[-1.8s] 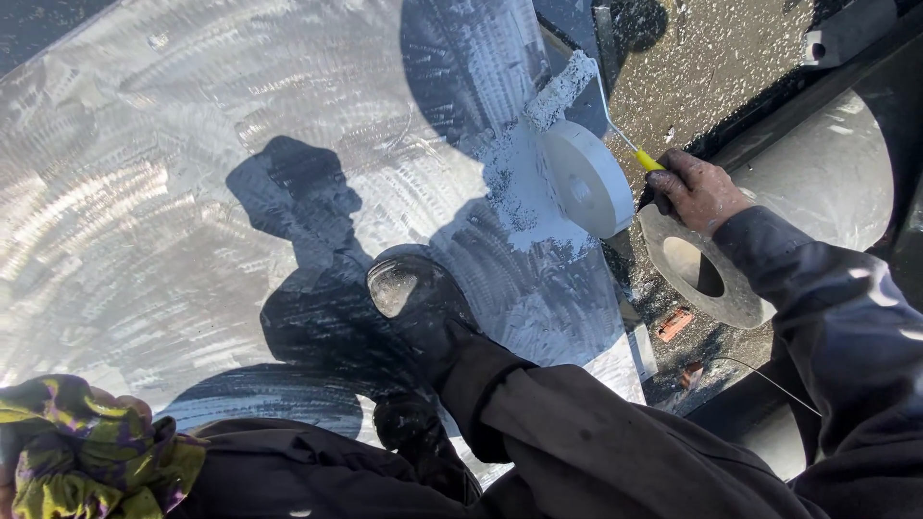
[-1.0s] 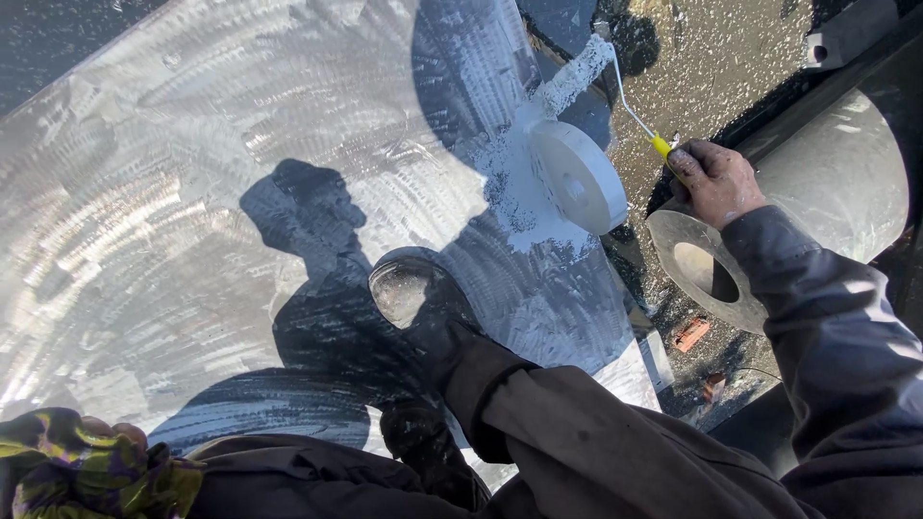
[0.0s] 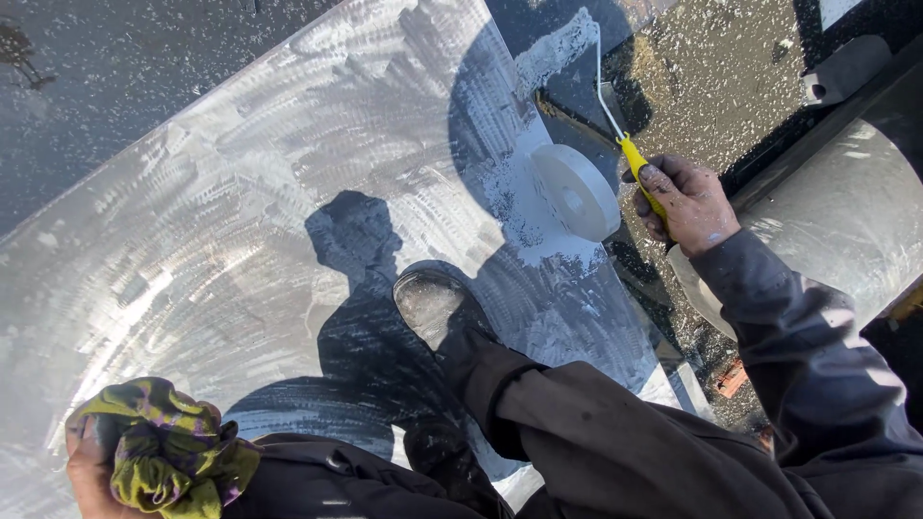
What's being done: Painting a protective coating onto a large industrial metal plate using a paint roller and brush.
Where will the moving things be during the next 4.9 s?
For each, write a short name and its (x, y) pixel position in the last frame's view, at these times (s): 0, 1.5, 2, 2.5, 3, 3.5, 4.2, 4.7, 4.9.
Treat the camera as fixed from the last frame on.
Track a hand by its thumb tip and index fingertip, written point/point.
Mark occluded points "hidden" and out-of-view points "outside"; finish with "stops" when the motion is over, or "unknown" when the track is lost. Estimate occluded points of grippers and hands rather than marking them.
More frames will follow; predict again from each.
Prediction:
small paint roller with yellow handle: (604, 107) hidden hidden outside outside outside outside outside outside
green and purple patterned rag: (162, 447) hidden hidden outside outside outside outside outside outside

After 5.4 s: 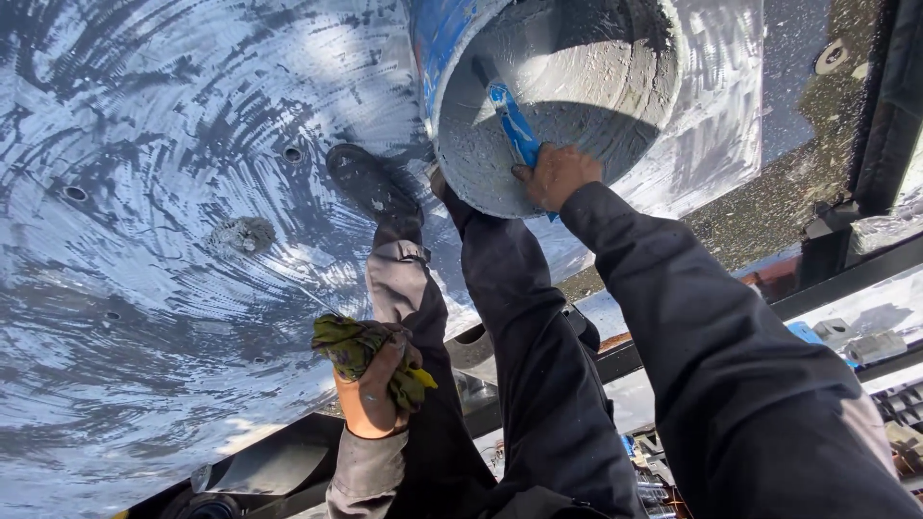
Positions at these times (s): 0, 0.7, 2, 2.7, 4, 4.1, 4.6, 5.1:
small paint roller with yellow handle: (317, 303) (293, 294) (321, 314) (340, 295) (332, 302) (341, 301) (385, 200) (349, 77)
green and purple patterned rag: (366, 355) (357, 354) (363, 361) (373, 347) (368, 355) (378, 354) (361, 183) (376, 133)
blue paint bucket: (548, 89) (548, 89) (548, 89) (548, 89) (548, 89) (548, 89) (548, 89) (529, 87)
large paint roller with black handle: hidden hidden (494, 66) (500, 77) (504, 64) (503, 45) (536, 71) (529, 86)
flat blue stirring stick: (519, 133) (515, 156) stops
left hand: (395, 340)/(394, 336) (379, 340)/(373, 337) (389, 354)/(391, 345) (399, 344)/(399, 334) (396, 350)/(395, 340) (399, 345)/(397, 336) (384, 175)/(379, 169) (403, 142)/(398, 106)
right hand: (517, 172)/(547, 168) (189, 158)/(186, 133) (504, 89)/(517, 84) (505, 82)/(509, 96) (507, 90)/(527, 68) (504, 68)/(522, 47) (546, 112)/(545, 107) (557, 140)/(553, 126)

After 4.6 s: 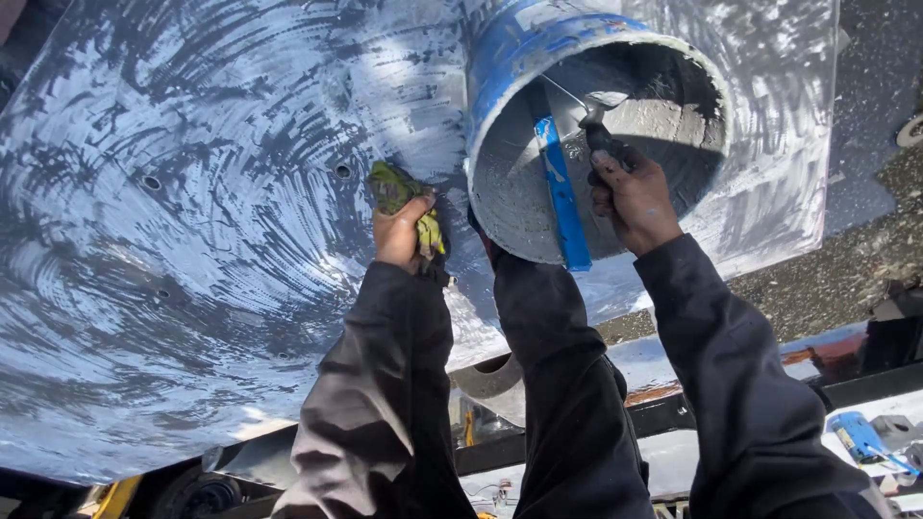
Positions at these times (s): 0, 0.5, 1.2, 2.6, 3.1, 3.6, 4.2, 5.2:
small paint roller with yellow handle: (424, 223) (414, 104) (479, 276) (240, 155) stops
green and purple patterned rag: (404, 205) (424, 159) (471, 336) (443, 174) (469, 205) (300, 237) (209, 244) (288, 397)
blue paint bucket: (591, 130) (603, 131) (597, 134) (587, 136) (599, 144) (407, 175) (305, 168) (287, 157)
large paint roller with black handle: (588, 115) (580, 130) (616, 124) (607, 97) (579, 118) (408, 172) (282, 202) (320, 241)
left hand: (426, 200)/(423, 193) (449, 171)/(449, 135) (494, 337)/(469, 310) (463, 180)/(431, 150) (486, 223)/(483, 200) (321, 236)/(316, 218) (229, 242)/(221, 224) (274, 380)/(298, 382)
right hand: (594, 157)/(594, 151) (603, 186)/(600, 171) (644, 158)/(632, 154) (626, 131)/(619, 137) (602, 152)/(597, 155) (434, 204)/(434, 205) (343, 280)/(354, 269) (412, 301)/(415, 263)

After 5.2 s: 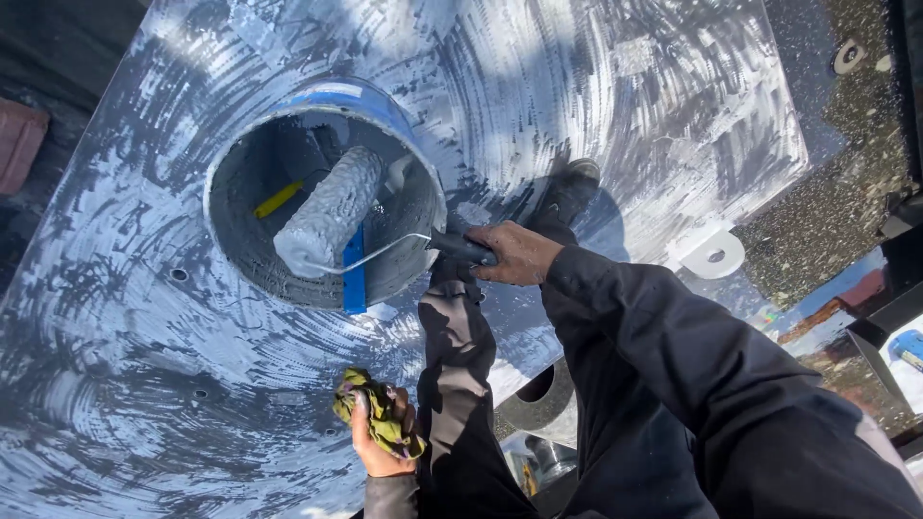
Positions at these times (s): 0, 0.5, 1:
green and purple patterned rag: (375, 411) (464, 404) (592, 312)
large paint roller with black handle: (378, 238) (431, 238) (653, 132)
left hand: (357, 395)/(380, 394) (440, 391)/(459, 378) (596, 306)/(588, 295)
right hand: (476, 272)/(469, 239) (535, 278)/(512, 237) (705, 217)/(697, 183)

